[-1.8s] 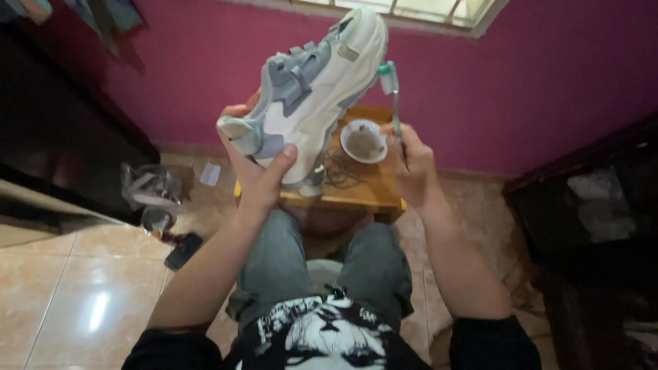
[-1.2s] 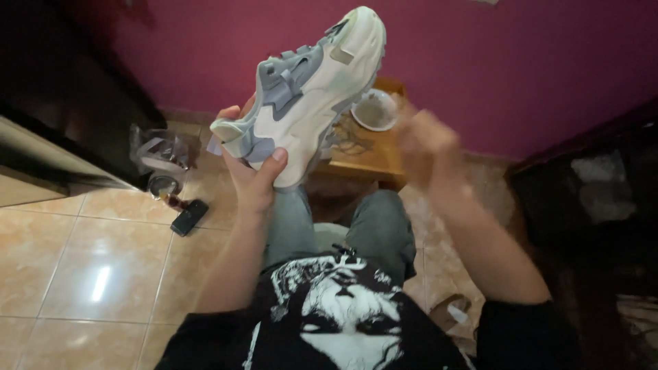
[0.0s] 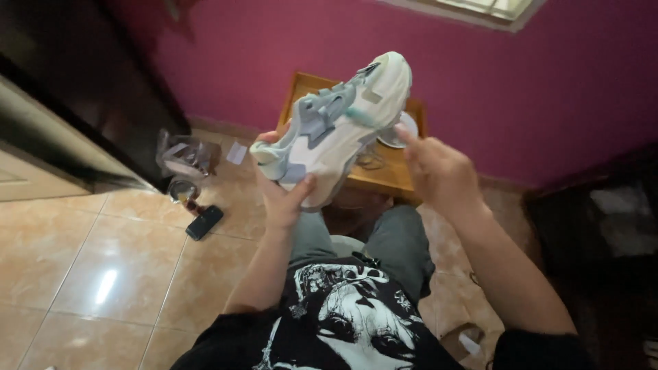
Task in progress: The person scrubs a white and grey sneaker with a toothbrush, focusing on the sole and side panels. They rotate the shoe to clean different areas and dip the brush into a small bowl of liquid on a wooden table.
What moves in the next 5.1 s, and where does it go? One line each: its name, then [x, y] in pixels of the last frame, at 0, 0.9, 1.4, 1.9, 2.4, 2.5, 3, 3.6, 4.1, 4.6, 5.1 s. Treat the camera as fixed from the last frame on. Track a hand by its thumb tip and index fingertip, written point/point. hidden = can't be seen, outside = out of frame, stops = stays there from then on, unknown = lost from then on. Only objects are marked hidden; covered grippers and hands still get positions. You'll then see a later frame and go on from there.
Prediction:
white and grey sneaker: [335, 128] [370, 144] [373, 148] [373, 147] [380, 155] [379, 155] [379, 156] [380, 154] [374, 149] stops
teal toothbrush: [382, 127] [398, 175] [406, 164] [401, 169] [400, 169] [416, 156] [407, 162] [401, 172] [400, 169] [390, 181] [406, 163]
left hand: [324, 173]/[276, 132] [361, 183]/[319, 144] [362, 184]/[319, 143] [357, 182]/[319, 144] [366, 183]/[332, 146] [367, 184]/[332, 146] [368, 187]/[333, 148] [367, 187]/[330, 148] [362, 182]/[325, 146] stops
right hand: [409, 153]/[401, 140] [410, 201]/[407, 181] [412, 196]/[414, 175] [414, 193]/[410, 177] [409, 195]/[409, 178] [422, 189]/[422, 170] [413, 192]/[409, 176] [409, 199]/[406, 184] [407, 197]/[407, 180] [400, 201]/[397, 194] [413, 190]/[413, 178]

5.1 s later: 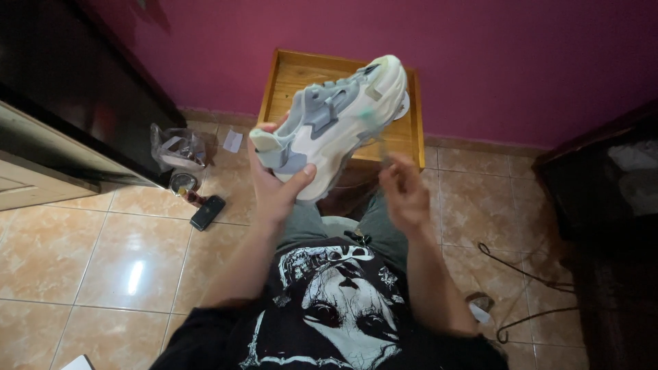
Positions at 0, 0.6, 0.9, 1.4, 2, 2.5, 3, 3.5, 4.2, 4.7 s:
white and grey sneaker: [330, 126] [332, 98] [341, 93] [328, 101] [331, 81] [332, 73] [347, 116] [330, 100] [284, 87] [301, 70]
teal toothbrush: [378, 142] [403, 113] [389, 124] [359, 154] [408, 84] [372, 80] [396, 53] [372, 111] [430, 54] [404, 77]
left hand: [319, 167]/[278, 129] [304, 117]/[287, 69] [318, 115]/[303, 55] [331, 133]/[335, 57] [341, 111]/[338, 14] [331, 143]/[327, 151] [294, 168]/[310, 137] [304, 165]/[281, 205] [263, 162]/[243, 90] [258, 98]/[239, 6]
right hand: [387, 170]/[387, 157] [386, 85]/[410, 75] [392, 73]/[403, 83] [353, 95]/[366, 104] [375, 86]/[419, 66] [397, 95]/[393, 89] [421, 71]/[429, 74] [395, 117]/[408, 114] [377, 161]/[404, 108] [346, 146]/[397, 106]

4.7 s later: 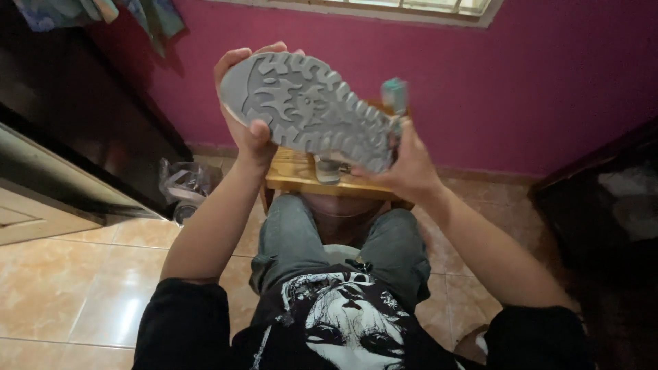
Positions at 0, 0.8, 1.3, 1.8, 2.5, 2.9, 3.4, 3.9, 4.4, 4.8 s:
white and grey sneaker: [306, 111] [303, 141] [299, 157] [300, 159] [303, 162] [299, 156] [312, 155] [317, 156] [322, 149] [327, 126]
teal toothbrush: [396, 115] [342, 159] [346, 175] [339, 173] [354, 168] [368, 143] [353, 180] [343, 174] [336, 168] [330, 144]
left hand: [272, 135]/[258, 64] [267, 112]/[293, 60] [283, 149]/[307, 89] [239, 98]/[306, 86] [243, 99]/[305, 91] [236, 85]/[304, 85] [258, 85]/[317, 81] [275, 109]/[328, 87] [305, 116]/[334, 87] [305, 84]/[326, 62]
right hand: [347, 176]/[391, 139] [358, 154]/[383, 134] [360, 170]/[384, 137] [354, 170]/[375, 137] [368, 166]/[394, 141] [391, 143]/[422, 127] [369, 180]/[401, 151] [362, 146]/[360, 150] [369, 143]/[360, 142] [357, 148]/[351, 138]

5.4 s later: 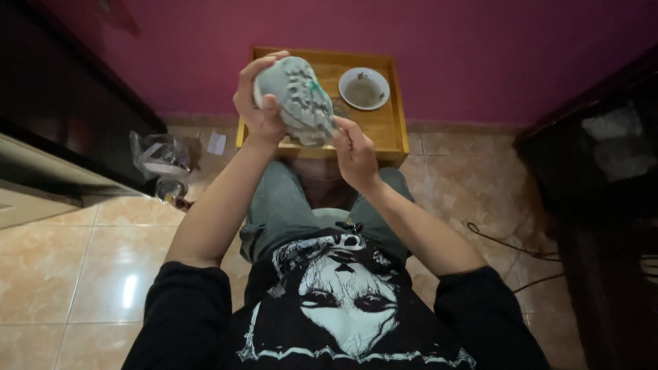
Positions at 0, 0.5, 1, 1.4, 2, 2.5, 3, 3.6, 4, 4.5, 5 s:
white and grey sneaker: [296, 100] [275, 148] [288, 158] [297, 163] [281, 159] [279, 160] [271, 159] stops
teal toothbrush: [324, 109] [308, 150] [310, 170] [322, 153] [322, 153] [319, 153] [316, 154] [316, 156] [320, 156] [320, 157] [326, 150]
left hand: [269, 99]/[274, 61] [239, 176]/[237, 134] [259, 194]/[255, 146] [291, 195]/[283, 149] [240, 200]/[239, 149] [234, 202]/[234, 152] [224, 200]/[223, 151] [223, 206]/[224, 150] [220, 207]/[219, 152] stops
right hand: [338, 135]/[334, 121] [321, 167]/[316, 158] [324, 191]/[321, 182] [335, 177]/[330, 163] [335, 176]/[330, 164] [331, 181]/[325, 170] [335, 176]/[327, 167] [334, 180]/[326, 168] [337, 180]/[328, 169] [336, 178]/[329, 168] [341, 174]/[334, 157]

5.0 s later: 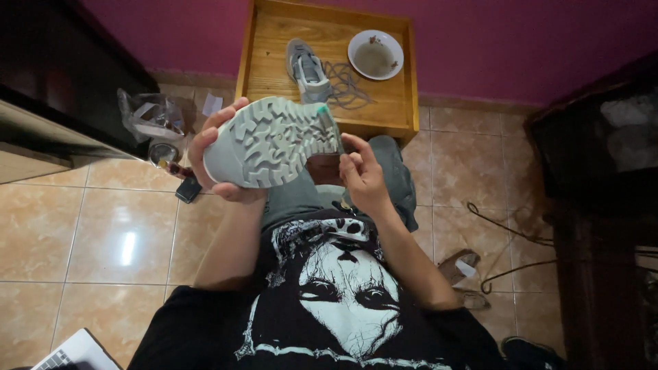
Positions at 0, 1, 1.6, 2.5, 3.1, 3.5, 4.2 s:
left hand: [216, 194]/[215, 132] [225, 194]/[224, 133] [231, 196]/[232, 135] [211, 190]/[212, 134] [219, 187]/[219, 129] [221, 187]/[218, 134] [224, 185]/[223, 127]
right hand: [348, 157]/[342, 137] [342, 160]/[336, 139] [345, 162]/[340, 141] [347, 158]/[343, 136] [343, 160]/[340, 136] [336, 160]/[332, 137] [333, 167]/[329, 141]

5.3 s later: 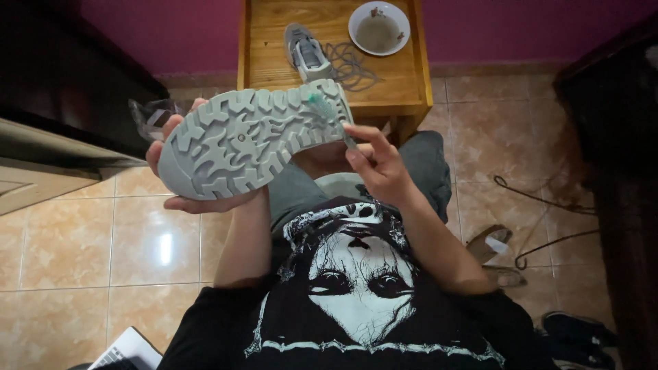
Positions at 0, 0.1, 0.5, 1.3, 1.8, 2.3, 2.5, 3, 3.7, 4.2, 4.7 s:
white and grey sneaker: [250, 139] [257, 138] [293, 133] [302, 134] [305, 139] [299, 139] [286, 132] [246, 132] [222, 139] [235, 142] [244, 143]
teal toothbrush: [334, 120] [337, 111] [301, 150] [295, 154] [306, 146] [311, 151] [312, 133] [332, 101] [336, 107] [304, 139] [297, 151]
left hand: [174, 202]/[161, 148] [181, 203]/[168, 148] [240, 179]/[242, 122] [257, 166]/[263, 109] [276, 153]/[288, 100] [253, 148]/[271, 98] [207, 166]/[217, 108] [182, 184]/[176, 127] [174, 204]/[153, 145] [176, 232]/[141, 180] [182, 219]/[151, 165]
right hand: [353, 153]/[345, 127] [353, 148]/[346, 121] [326, 175]/[315, 154] [325, 174]/[315, 158] [335, 166]/[324, 150] [338, 171]/[325, 147] [334, 166]/[324, 144] [349, 137]/[343, 118] [359, 139]/[348, 119] [328, 167]/[315, 147] [328, 180]/[313, 164]

